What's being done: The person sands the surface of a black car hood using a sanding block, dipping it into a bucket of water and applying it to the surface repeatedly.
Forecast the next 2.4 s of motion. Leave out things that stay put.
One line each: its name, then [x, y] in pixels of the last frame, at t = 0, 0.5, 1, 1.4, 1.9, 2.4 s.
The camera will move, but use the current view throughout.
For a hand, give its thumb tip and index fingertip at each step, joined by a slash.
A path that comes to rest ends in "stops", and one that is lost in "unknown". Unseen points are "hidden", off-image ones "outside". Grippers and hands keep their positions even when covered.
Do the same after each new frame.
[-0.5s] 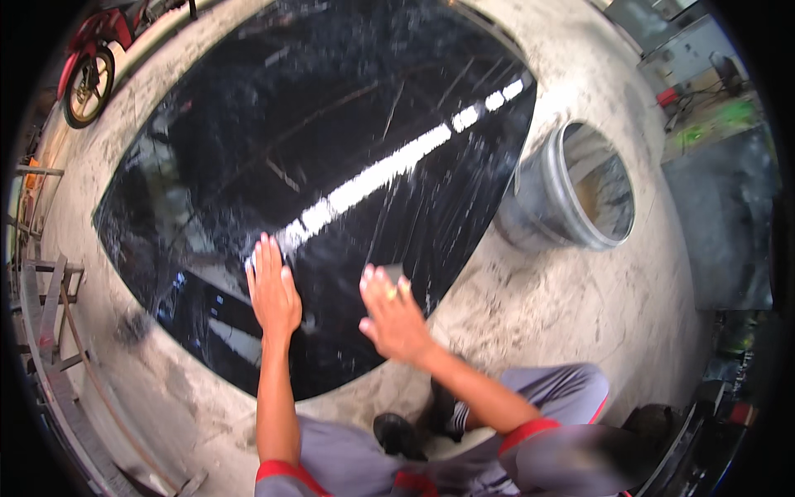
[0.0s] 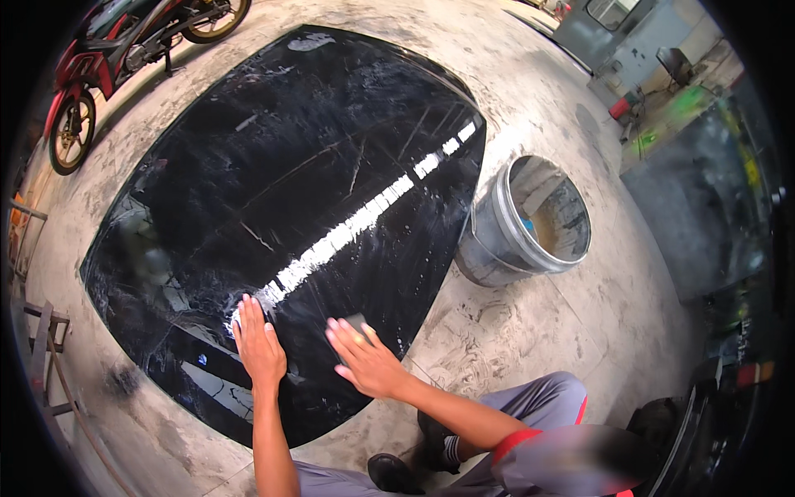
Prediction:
small grey sanding block: [355, 324] [393, 273] [395, 232] [461, 243] [524, 253] [565, 276]
right hand: [334, 365]/[327, 328] [364, 306]/[370, 270] [389, 267]/[381, 237] [493, 273]/[481, 248] [532, 279]/[521, 259] [568, 300]/[561, 279]

